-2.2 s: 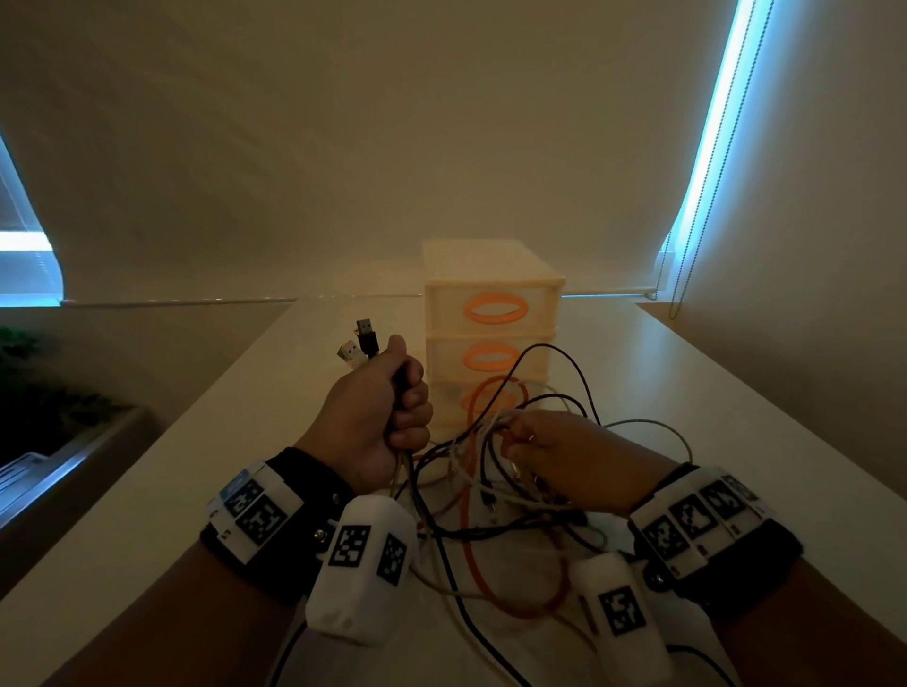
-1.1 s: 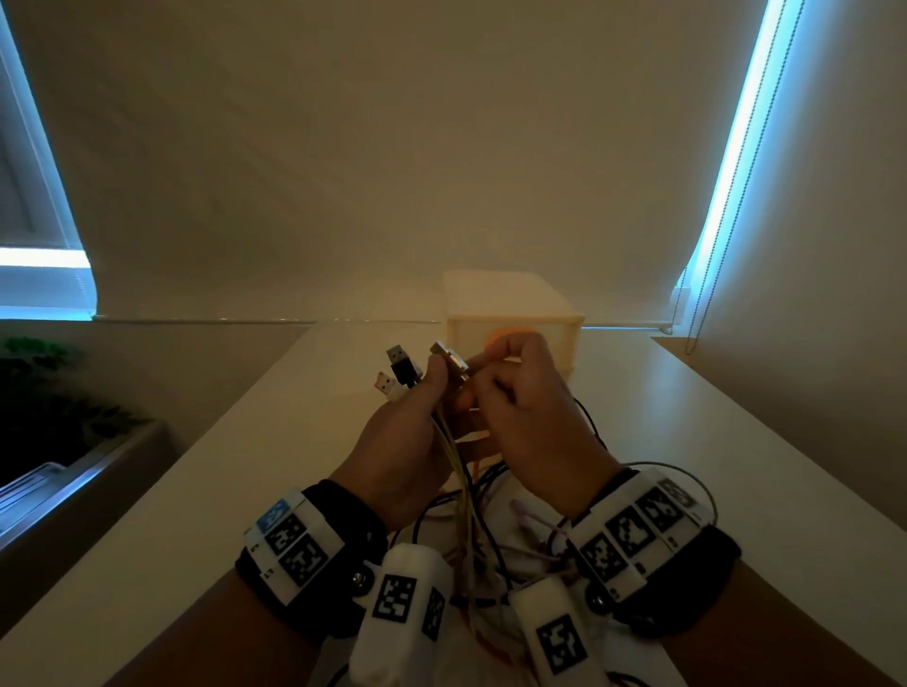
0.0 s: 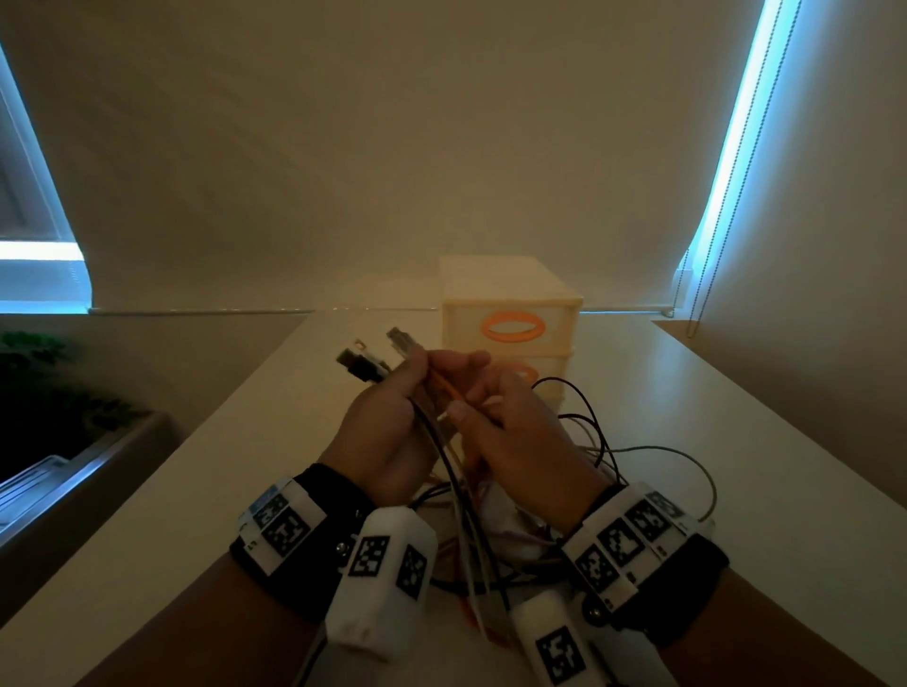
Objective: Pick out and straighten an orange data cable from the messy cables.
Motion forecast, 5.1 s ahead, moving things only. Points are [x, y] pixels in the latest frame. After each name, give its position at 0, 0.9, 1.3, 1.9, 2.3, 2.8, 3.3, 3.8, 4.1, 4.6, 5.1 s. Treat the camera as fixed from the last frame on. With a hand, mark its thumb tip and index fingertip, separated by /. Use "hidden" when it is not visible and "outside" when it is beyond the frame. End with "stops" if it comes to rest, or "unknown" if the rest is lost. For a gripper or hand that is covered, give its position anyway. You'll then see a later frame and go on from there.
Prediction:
orange data cable: [451, 392] [443, 435] [465, 438] [465, 392] [471, 379] [511, 475] [458, 390] [443, 377] [441, 380] [429, 383] [442, 403]
bunch of black and white cables: [448, 465] [403, 474] [406, 490] [407, 473] [403, 474] [411, 480] [422, 463] [423, 456] [423, 455] [405, 453] [402, 459]
left hand: [419, 348]/[469, 371] [410, 330]/[407, 363] [440, 349]/[435, 385] [433, 347]/[427, 392] [432, 344]/[421, 393] [443, 352]/[498, 387] [396, 325]/[447, 331] [387, 308]/[445, 300] [383, 306]/[441, 292] [337, 283]/[386, 264] [373, 302]/[424, 299]
right hand: [456, 404]/[465, 407] [461, 425]/[487, 426] [493, 418]/[504, 443] [479, 380]/[483, 393] [475, 356]/[479, 383] [465, 346]/[473, 374] [477, 435]/[471, 443] [464, 444]/[463, 450] [456, 449]/[462, 460] [477, 433]/[474, 439] [499, 405]/[502, 405]

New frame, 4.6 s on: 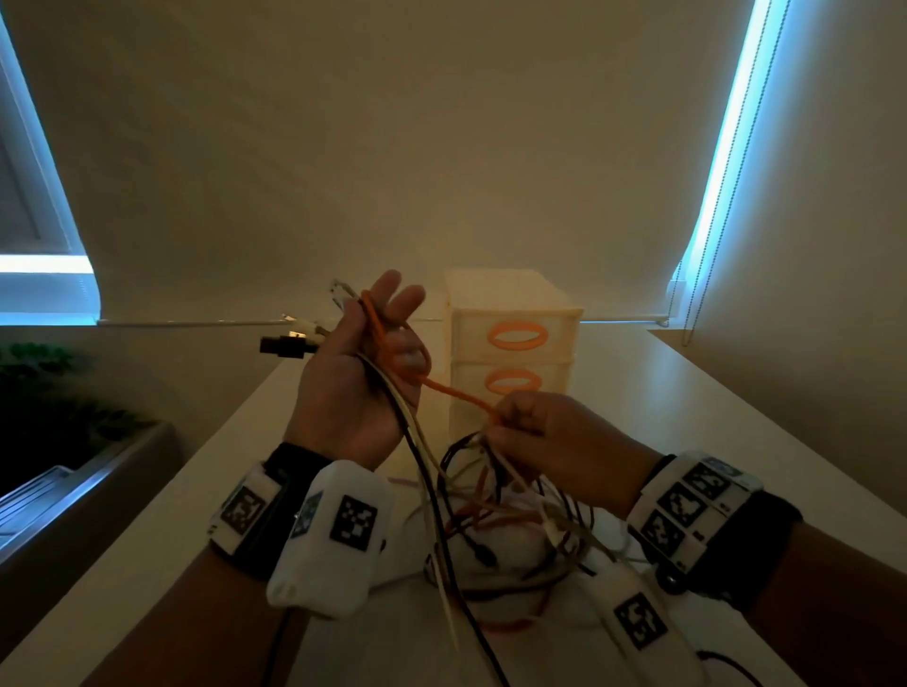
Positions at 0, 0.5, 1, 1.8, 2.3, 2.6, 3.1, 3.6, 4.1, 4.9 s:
orange data cable: [442, 388] [454, 407] [463, 400] [463, 410] [460, 387] [429, 379] [409, 391] [427, 416] [432, 417] [434, 400]
bunch of black and white cables: [421, 453] [417, 459] [417, 466] [422, 457] [434, 465] [426, 460] [370, 447] [387, 457] [387, 457] [419, 456]
left hand: [358, 295]/[402, 277] [389, 313]/[436, 310] [389, 317]/[435, 317] [407, 319]/[470, 311] [448, 355]/[490, 370] [394, 319]/[445, 322] [313, 285]/[350, 268] [353, 303]/[396, 298] [349, 309]/[394, 306] [393, 314]/[444, 310]
right hand: [487, 434]/[484, 440] [507, 408]/[510, 408] [528, 372]/[522, 406] [480, 375]/[502, 402] [472, 331]/[478, 362] [450, 424]/[447, 464] [517, 455]/[518, 463] [515, 419]/[496, 399] [532, 367]/[524, 382] [456, 435]/[459, 465]

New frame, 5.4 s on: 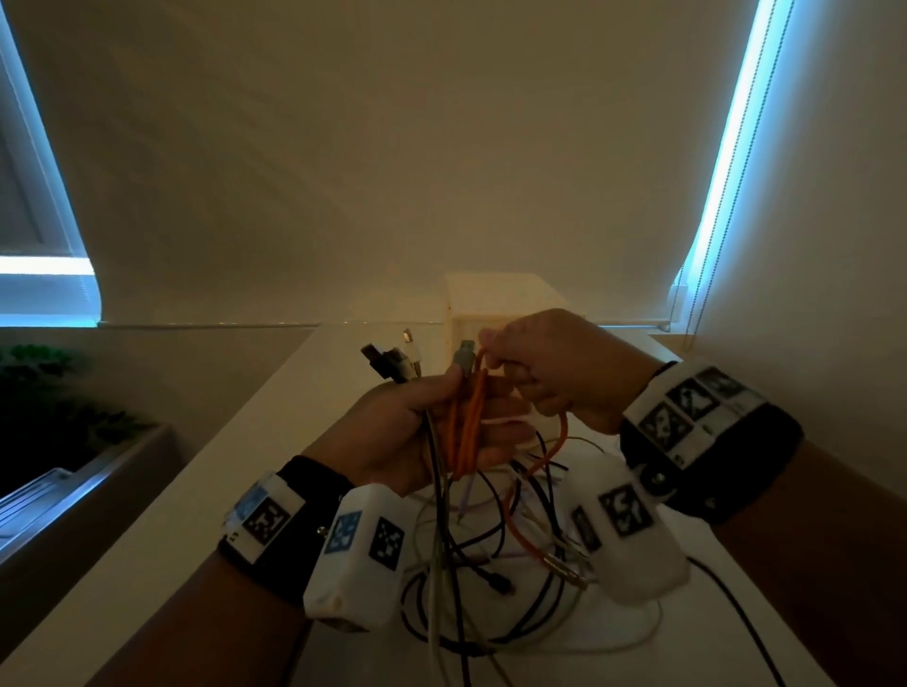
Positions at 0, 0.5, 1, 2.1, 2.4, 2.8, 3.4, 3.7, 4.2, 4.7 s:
orange data cable: [468, 425] [441, 403] [395, 381] [428, 406] [445, 419] [426, 414] [412, 410] [429, 414] [432, 419] [446, 421]
bunch of black and white cables: [438, 479] [426, 471] [390, 457] [389, 469] [398, 477] [386, 473] [378, 468] [389, 471] [392, 474] [399, 474]
left hand: [463, 367]/[511, 392] [393, 332]/[445, 326] [341, 301]/[386, 288] [385, 323]/[435, 333] [408, 338]/[457, 354] [392, 331]/[439, 347] [375, 321]/[425, 334] [391, 331]/[440, 346] [396, 339]/[443, 358] [409, 338]/[456, 356]
right hand: [480, 327]/[488, 364] [471, 451]/[480, 483] [496, 424]/[497, 452] [496, 396]/[551, 420] [490, 376]/[479, 399] [502, 407]/[565, 443] [473, 397]/[462, 385] [500, 384]/[491, 452] [499, 375]/[465, 452] [527, 333]/[545, 356]

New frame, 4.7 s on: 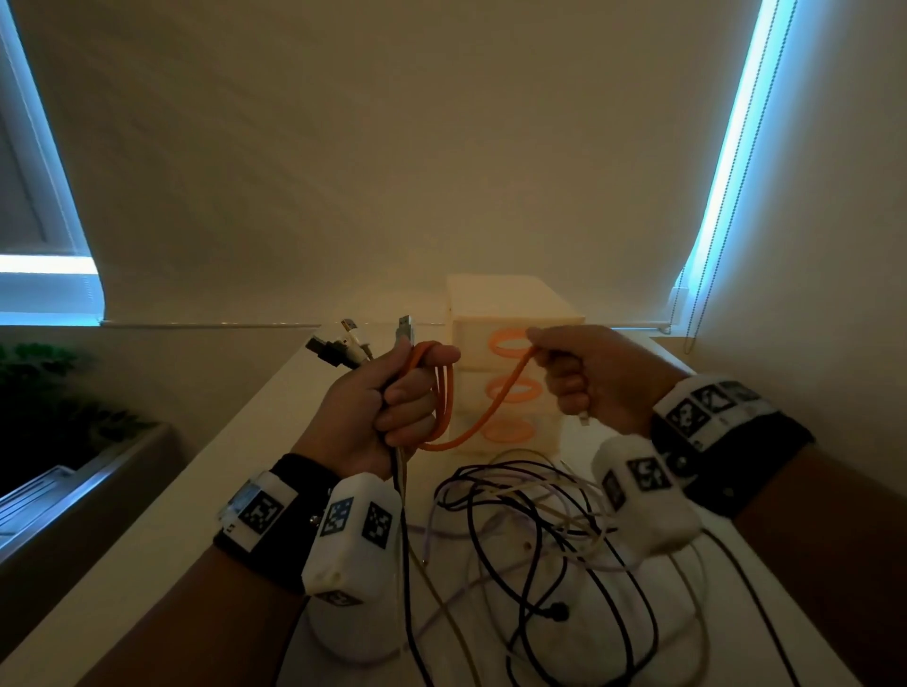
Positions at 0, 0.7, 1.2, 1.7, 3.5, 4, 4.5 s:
orange data cable: [446, 422] hidden hidden hidden [468, 457] hidden hidden
bunch of black and white cables: [400, 475] hidden hidden hidden [431, 465] hidden hidden

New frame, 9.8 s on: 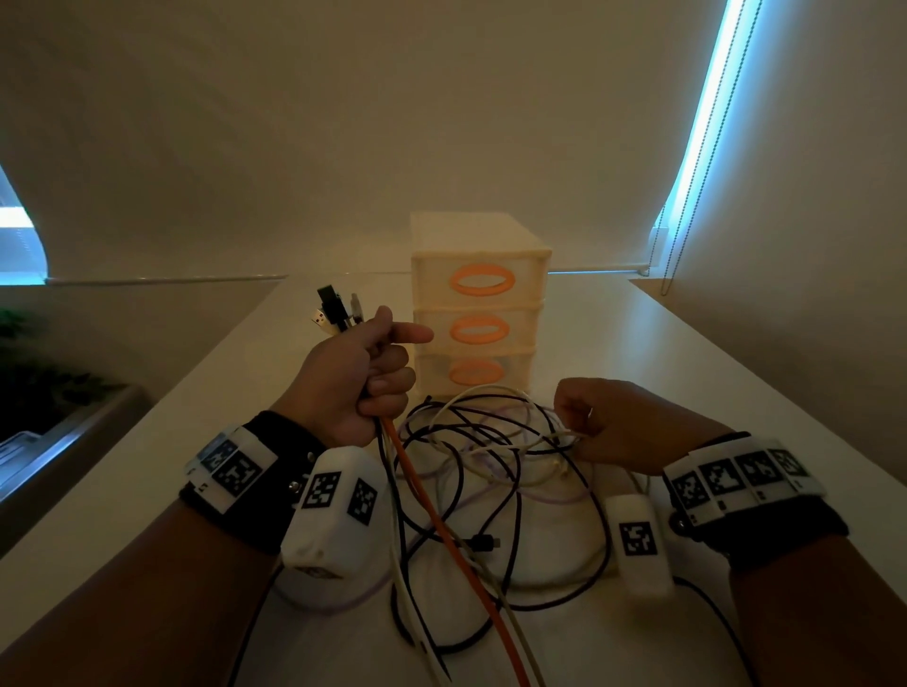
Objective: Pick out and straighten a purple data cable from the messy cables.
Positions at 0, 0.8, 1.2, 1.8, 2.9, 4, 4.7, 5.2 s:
orange data cable: [445, 538] [440, 525] [440, 525] [428, 501] [427, 453] [400, 476] [412, 479] [410, 462]
bunch of black and white cables: [393, 489] [390, 477] [390, 472] [391, 463] [395, 429] [360, 431] [377, 441] [376, 423]
thin black cable: [516, 503] [499, 480] [498, 458] [417, 381] [416, 432] [393, 359] [394, 298] [373, 314]
left hand: [387, 308]/[426, 337] [382, 303]/[423, 332] [383, 306]/[422, 335] [381, 302]/[421, 331] [385, 293]/[431, 286] [317, 254]/[337, 293] [412, 320]/[416, 350] [322, 272]/[346, 296]
right hand: [578, 450]/[576, 435] [546, 379]/[567, 402] [543, 355]/[554, 382] [534, 305]/[479, 296] [405, 314]/[401, 341] [465, 355]/[468, 384] [437, 297]/[441, 330] [425, 373]/[420, 396]

